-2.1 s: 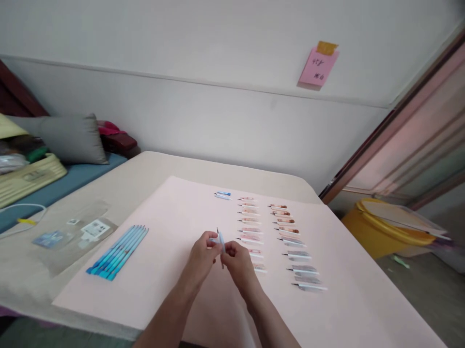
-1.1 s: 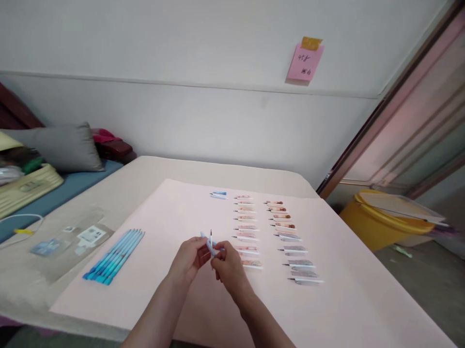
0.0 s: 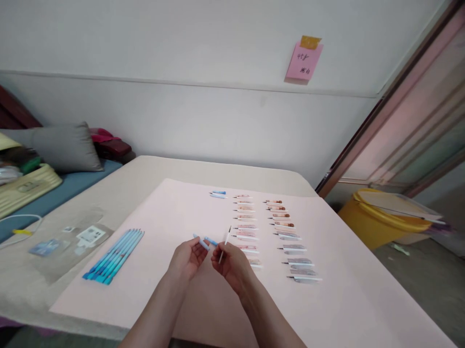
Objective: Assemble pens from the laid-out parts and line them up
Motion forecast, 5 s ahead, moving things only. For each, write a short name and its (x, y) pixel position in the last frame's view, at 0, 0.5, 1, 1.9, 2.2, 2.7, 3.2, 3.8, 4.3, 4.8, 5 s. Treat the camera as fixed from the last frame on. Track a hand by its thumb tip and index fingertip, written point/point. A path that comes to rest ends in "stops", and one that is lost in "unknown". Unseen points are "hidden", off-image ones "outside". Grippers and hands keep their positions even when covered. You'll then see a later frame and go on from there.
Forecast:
light blue pen front barrel: (201, 242) (204, 255) (206, 248) (205, 255) (204, 257) (200, 243) (201, 241) (202, 241) (191, 236) (196, 236) (204, 242)
white pen refill: (225, 244) (227, 243) (226, 242) (224, 240) (226, 238) (215, 244) (217, 242) (218, 242) (211, 251) stops
left hand: (201, 238)/(201, 238) (209, 245)/(207, 244) (221, 252)/(214, 251) (212, 238)/(210, 242) (209, 236)/(209, 240) (199, 232)/(201, 233) (204, 232)/(204, 236) (206, 234)/(205, 239) (192, 228)/(189, 227) (199, 230)/(194, 226) (207, 234)/(203, 231)
right hand: (218, 245)/(219, 248) (225, 239)/(221, 239) (227, 236)/(219, 235) (217, 246)/(215, 247) (217, 248)/(220, 251) (211, 257)/(214, 261) (213, 253)/(218, 260) (211, 250)/(220, 259) (219, 255)/(211, 260) (219, 256)/(212, 260) (218, 255)/(214, 255)

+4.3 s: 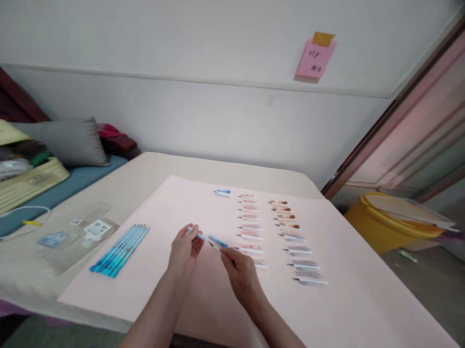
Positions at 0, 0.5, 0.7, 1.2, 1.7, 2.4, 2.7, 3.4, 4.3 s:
light blue pen front barrel: (196, 233) (201, 234) (209, 240) (218, 250) (191, 233) (176, 229) (176, 229) (181, 229) (190, 228)
white pen refill: (217, 249) (218, 250) (218, 248) (212, 245) (206, 241) (188, 233) (189, 235) (192, 235) (203, 235)
blue pen rear barrel: (217, 241) (217, 241) (217, 241) (217, 241) (217, 241) (213, 240) (210, 238) (203, 246) (207, 249)
left hand: (198, 225)/(194, 225) (204, 228)/(199, 223) (213, 232)/(208, 229) (222, 239)/(223, 242) (196, 228)/(195, 231) (183, 226)/(183, 228) (183, 227)/(182, 229) (187, 226)/(187, 228) (195, 226)/(194, 226)
right hand: (224, 254)/(216, 258) (224, 254)/(217, 258) (224, 253)/(219, 253) (226, 241)/(225, 235) (219, 248)/(220, 263) (223, 241)/(223, 246) (223, 246)/(218, 247) (213, 242)/(209, 246) (217, 240)/(212, 249)

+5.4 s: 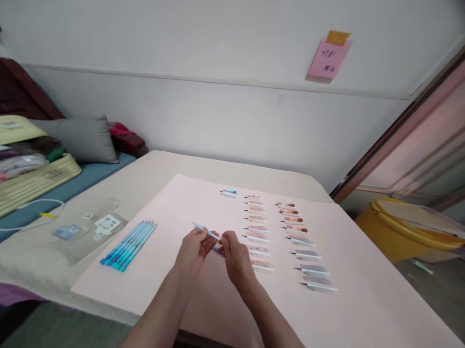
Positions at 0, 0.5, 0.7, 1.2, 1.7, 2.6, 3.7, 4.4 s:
light blue pen front barrel: (203, 229) (188, 223) (185, 223) (195, 224) (199, 224) (205, 220) (201, 221) (204, 220)
white pen refill: (214, 237) (199, 228) (196, 228) hidden hidden hidden hidden hidden
blue pen rear barrel: (219, 251) (212, 247) (211, 242) (216, 239) (217, 239) (215, 244) (211, 244) (215, 247)
left hand: (208, 228)/(208, 230) (194, 224)/(193, 224) (191, 223)/(191, 223) (202, 224)/(201, 226) (208, 223)/(206, 226) (211, 225)/(212, 225) (211, 223)/(207, 225) (209, 223)/(209, 222)
right hand: (227, 240)/(221, 239) (225, 253)/(220, 253) (222, 248)/(221, 250) (225, 246)/(224, 249) (227, 246)/(225, 250) (215, 248)/(214, 254) stops

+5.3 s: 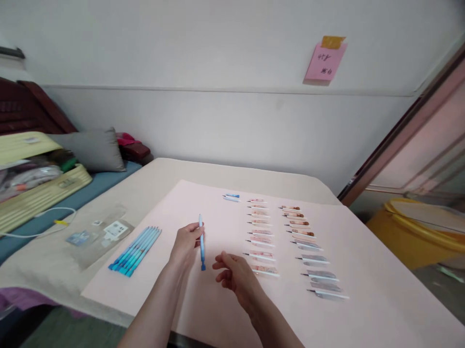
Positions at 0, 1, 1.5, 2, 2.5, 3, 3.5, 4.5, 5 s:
light blue pen front barrel: (201, 226) (158, 234) (158, 240) stops
blue pen rear barrel: (203, 255) (134, 268) (141, 265) stops
light blue pen front barrel: (232, 199) (232, 199) (232, 199) (232, 199) (232, 199) (228, 199) hidden hidden (220, 260)
white pen refill: (230, 196) (230, 196) (230, 196) (230, 196) (230, 196) (227, 197) (226, 199) (194, 246) (193, 262)
left hand: (203, 227)/(204, 225) (156, 237)/(158, 239) (201, 232)/(203, 236) (203, 224)/(204, 230) (202, 224)/(202, 228) (198, 223)/(200, 229) (197, 223)/(199, 229) (181, 219)/(184, 225) (192, 248)/(193, 250)
right hand: (223, 250)/(218, 258) (227, 250)/(224, 254) (223, 255)/(220, 257) (236, 227)/(234, 234) (234, 199)/(232, 194) (230, 200)/(226, 194) (225, 199)/(225, 198) (227, 264)/(222, 260) (226, 266)/(220, 253)

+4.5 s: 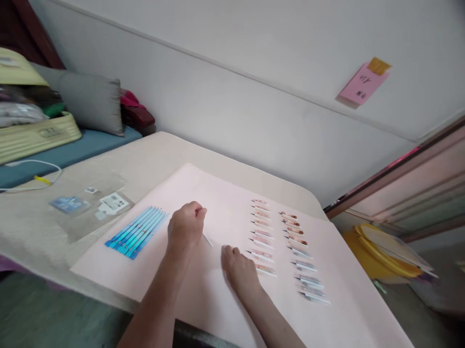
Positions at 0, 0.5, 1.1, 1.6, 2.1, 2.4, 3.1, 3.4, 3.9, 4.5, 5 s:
light blue pen front barrel: hidden (223, 253) (227, 256) (217, 260) (260, 239) (266, 239) (267, 237) (265, 237) (272, 236) (254, 239) (231, 246)
white pen refill: (206, 238) (195, 250) (223, 228) (217, 230) (235, 249) (249, 267) (249, 264) (248, 264) (226, 240) (235, 247) (228, 238)
blue pen rear barrel: hidden hidden (248, 258) (266, 272) stops
left hand: (202, 208)/(203, 215) (199, 238)/(199, 239) (232, 229)/(228, 233) (226, 233)/(221, 236) (248, 250)/(241, 250) (263, 269)/(260, 270) (263, 266)/(262, 271) (263, 262)/(261, 268) (241, 241)/(238, 243) (245, 244)/(243, 243) (236, 237)/(235, 236)
right hand: (234, 259)/(227, 254) (232, 261)/(227, 247) (241, 262)/(236, 260) (230, 272)/(224, 268) (265, 247)/(267, 250) (274, 240)/(273, 243) (275, 240)/(274, 244) (271, 241)/(273, 246) (277, 239)/(277, 245) (264, 243)/(256, 241) (242, 253)/(240, 257)

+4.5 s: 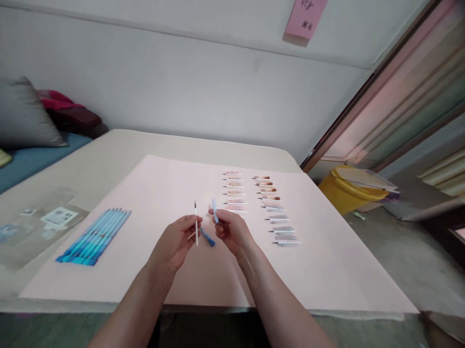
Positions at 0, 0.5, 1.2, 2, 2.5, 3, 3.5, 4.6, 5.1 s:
light blue pen front barrel: (215, 211) (192, 224) (179, 213) (166, 208) (188, 213) (185, 213) (158, 209) stops
white pen refill: (196, 223) (188, 218) (194, 214) (189, 222) (198, 222) (195, 221) (171, 212) stops
blue pen rear barrel: (207, 237) (207, 237) (207, 237) hidden hidden hidden (199, 230) (196, 243) (198, 245)
left hand: (198, 217)/(198, 218) (190, 214)/(192, 214) (182, 213)/(178, 209) (169, 209)/(163, 207) (194, 216)/(190, 209) (192, 214)/(191, 215) (163, 209)/(159, 208) stops
right hand: (217, 212)/(213, 212) (195, 227)/(197, 231) (203, 228)/(201, 224) (205, 229)/(199, 229) (203, 226)/(204, 228) (200, 226)/(204, 227) (206, 228)/(206, 230) (201, 238)/(195, 228) (202, 239)/(197, 229)

